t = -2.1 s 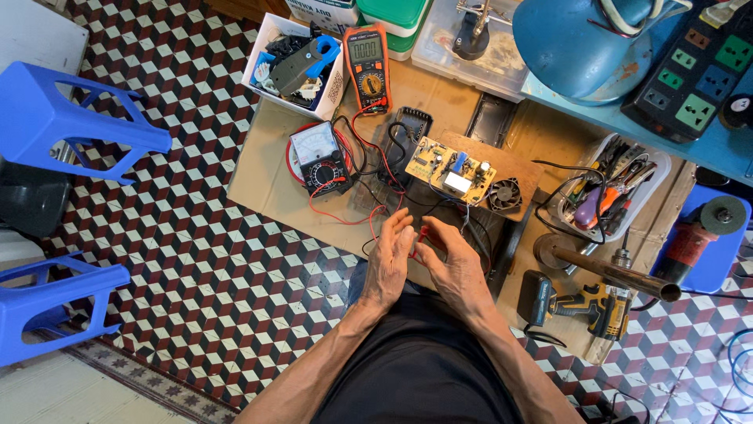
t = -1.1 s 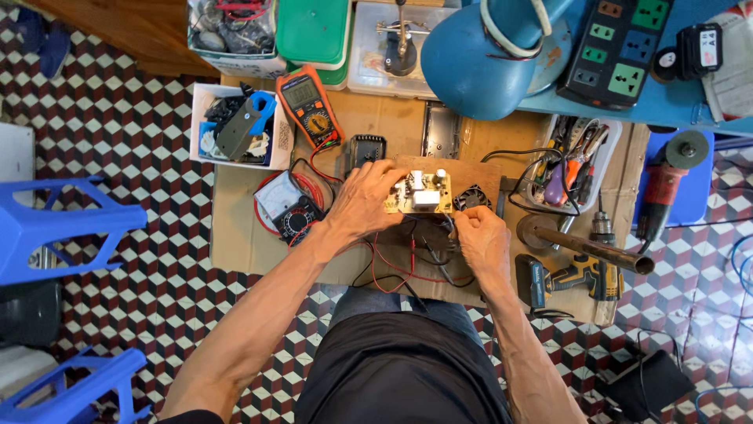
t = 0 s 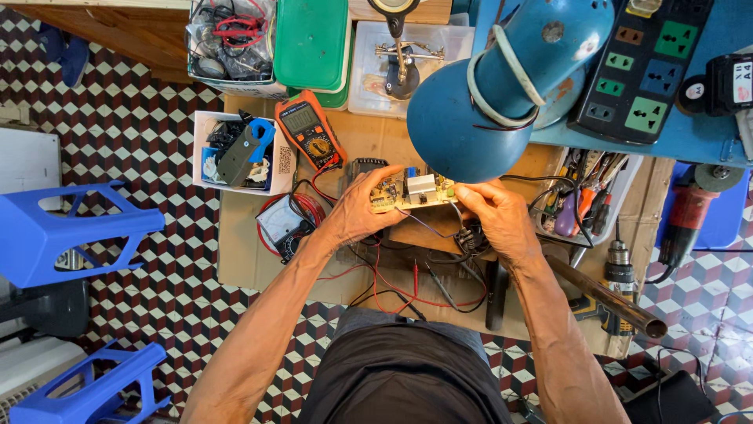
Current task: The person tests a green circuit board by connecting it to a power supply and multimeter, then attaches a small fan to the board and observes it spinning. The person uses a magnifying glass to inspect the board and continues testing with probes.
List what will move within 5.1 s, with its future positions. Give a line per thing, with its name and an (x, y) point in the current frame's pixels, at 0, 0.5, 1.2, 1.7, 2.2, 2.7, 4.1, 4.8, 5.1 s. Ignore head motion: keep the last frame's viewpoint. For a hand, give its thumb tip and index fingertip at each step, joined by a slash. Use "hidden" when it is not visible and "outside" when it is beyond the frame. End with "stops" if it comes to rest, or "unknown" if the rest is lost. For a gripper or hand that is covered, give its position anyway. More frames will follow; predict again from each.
yellow circuit board: (413, 191) (412, 193) (412, 197) (408, 198) (419, 195) (419, 202) (426, 206) (426, 204) (433, 205)
magnifying glass with clip stand: (398, 38) (398, 38) (398, 38) (398, 38) (398, 38) (398, 38) (617, 269) (424, 266) (422, 275)
small black fan: (471, 239) (465, 241) (466, 240) hidden hidden hidden (487, 234) stops
left hand: (404, 216)/(401, 168) (402, 221)/(402, 168) (398, 222)/(400, 168) (402, 221)/(399, 167) (409, 229)/(420, 224) (418, 211)/(419, 185) (424, 216)/(438, 201) (420, 229)/(438, 215) (427, 220)/(438, 212)
right hand: (461, 191)/(454, 189) (453, 198)/(452, 198) (460, 190)/(450, 199) (448, 204)/(447, 207) (459, 196)/(454, 205) (472, 188)/(465, 197) (582, 303)/(575, 284) (431, 293)/(441, 263) (432, 300)/(441, 264)

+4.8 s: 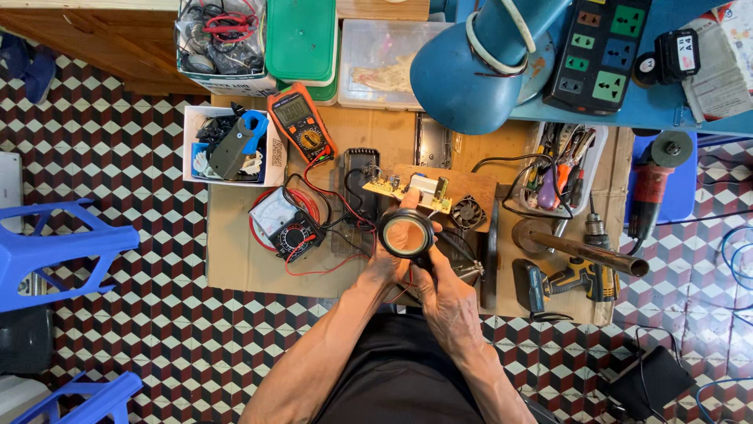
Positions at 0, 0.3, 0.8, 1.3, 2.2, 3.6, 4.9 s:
magnifying glass with clip stand: (412, 245) (410, 252) (485, 253) (507, 227) (453, 219) stops
left hand: (405, 214)/(420, 202) (411, 205)/(421, 198) (409, 193)/(423, 198) (408, 190)/(420, 191) (411, 187)/(425, 188) (412, 186)/(427, 189) (409, 186)/(422, 181)
right hand: (419, 271)/(427, 243) (421, 278)/(428, 242) (471, 276)/(473, 261) (496, 246)/(493, 234) (448, 243)/(452, 238) stops

